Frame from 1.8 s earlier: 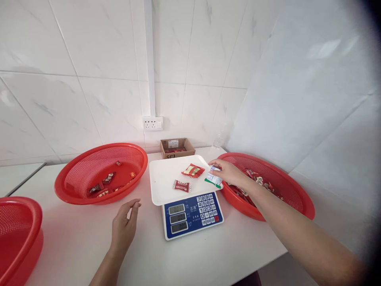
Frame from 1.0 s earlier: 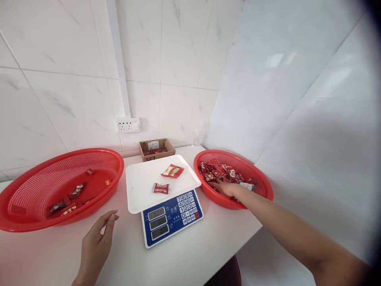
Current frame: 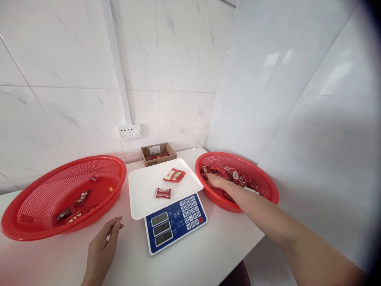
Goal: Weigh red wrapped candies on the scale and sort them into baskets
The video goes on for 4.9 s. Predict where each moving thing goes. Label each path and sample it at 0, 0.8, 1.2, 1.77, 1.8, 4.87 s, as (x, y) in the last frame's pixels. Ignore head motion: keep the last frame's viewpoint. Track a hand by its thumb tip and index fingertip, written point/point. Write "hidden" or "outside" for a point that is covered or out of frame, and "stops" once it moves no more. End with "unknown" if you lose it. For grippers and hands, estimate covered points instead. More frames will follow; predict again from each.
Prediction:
small red wrapped candy: hidden (184, 168) (174, 167) hidden hidden (167, 186)
right hand: (201, 181)/(202, 183) (178, 170)/(172, 166) (170, 167)/(164, 160) (160, 199)/(160, 177) (159, 199)/(159, 177) (211, 177)/(210, 178)

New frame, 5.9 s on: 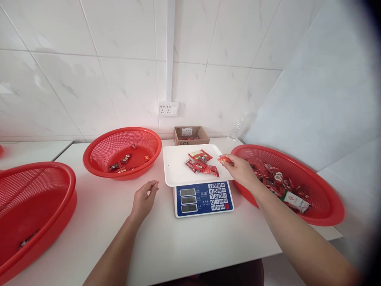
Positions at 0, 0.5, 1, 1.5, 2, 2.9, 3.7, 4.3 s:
small red wrapped candy: (199, 164) (199, 164) (199, 164) (199, 164) (199, 164) (192, 167) (212, 225) (209, 229)
small orange-red candy: (225, 160) (216, 164) stops
left hand: (156, 185)/(158, 184) (156, 185)/(158, 183) (157, 185)/(159, 184) (158, 185)/(159, 184) (193, 177)/(195, 172) (193, 170)/(195, 165) (209, 214)/(209, 229) (209, 217)/(206, 230)
right hand: (222, 161)/(219, 158) (235, 166)/(232, 159) (243, 205)/(241, 203) (231, 208)/(229, 206) (236, 208)/(231, 208) (235, 210)/(229, 209) (217, 223)/(216, 233) (209, 221)/(213, 238)

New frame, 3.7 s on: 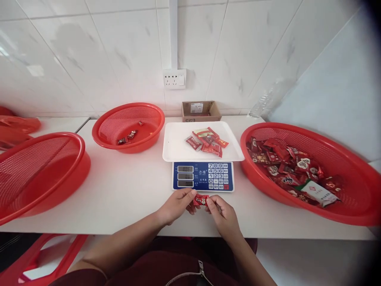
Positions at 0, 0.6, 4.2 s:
long red wrapped candy: (213, 149) (213, 149) (212, 139)
left hand: (198, 190)/(198, 203) (197, 193)/(195, 204) (216, 145)/(217, 134)
right hand: (207, 199)/(206, 207) (199, 196)/(201, 211) unknown

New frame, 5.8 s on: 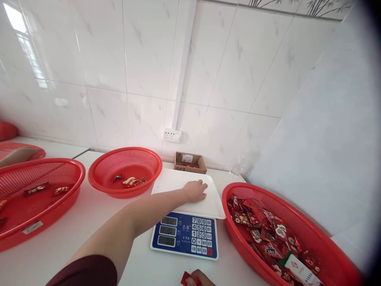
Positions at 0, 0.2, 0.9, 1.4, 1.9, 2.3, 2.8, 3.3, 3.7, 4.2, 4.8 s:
red packet with white emblem: hidden hidden hidden hidden hidden hidden hidden (258, 215) (261, 220) (206, 191) (187, 196)
red packet with round logo: hidden hidden hidden hidden hidden hidden hidden hidden hidden (215, 193) (199, 197)
red patterned candy: hidden hidden hidden hidden hidden hidden hidden (264, 205) (266, 207) (216, 180) (206, 182)
left hand: (206, 195)/(204, 191) (178, 175)/(180, 175) (144, 182)/(144, 178) (146, 199)/(148, 191) (145, 201)/(150, 196) (145, 199)/(149, 195) (145, 199)/(149, 196) (145, 199)/(148, 195) stops

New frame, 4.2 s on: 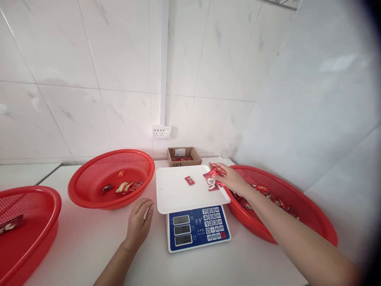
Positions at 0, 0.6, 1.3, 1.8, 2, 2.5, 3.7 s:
red packet with white emblem: (211, 182) (193, 193) stops
red packet with round logo: (219, 182) (203, 190) stops
red patterned candy: (218, 170) (208, 173) hidden hidden hidden hidden hidden
red packet with yellow picture: hidden hidden hidden hidden hidden (215, 176) (176, 192)
right hand: (213, 176)/(211, 165) (204, 178)/(203, 170) (232, 197)/(228, 185) unknown

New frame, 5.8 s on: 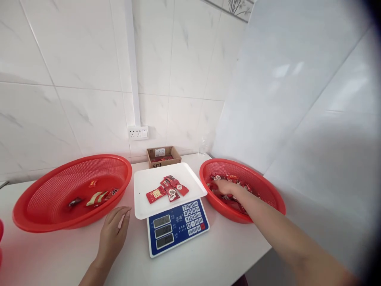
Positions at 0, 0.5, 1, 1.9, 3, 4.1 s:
red wrapped candy: hidden hidden hidden hidden (227, 185) (163, 187)

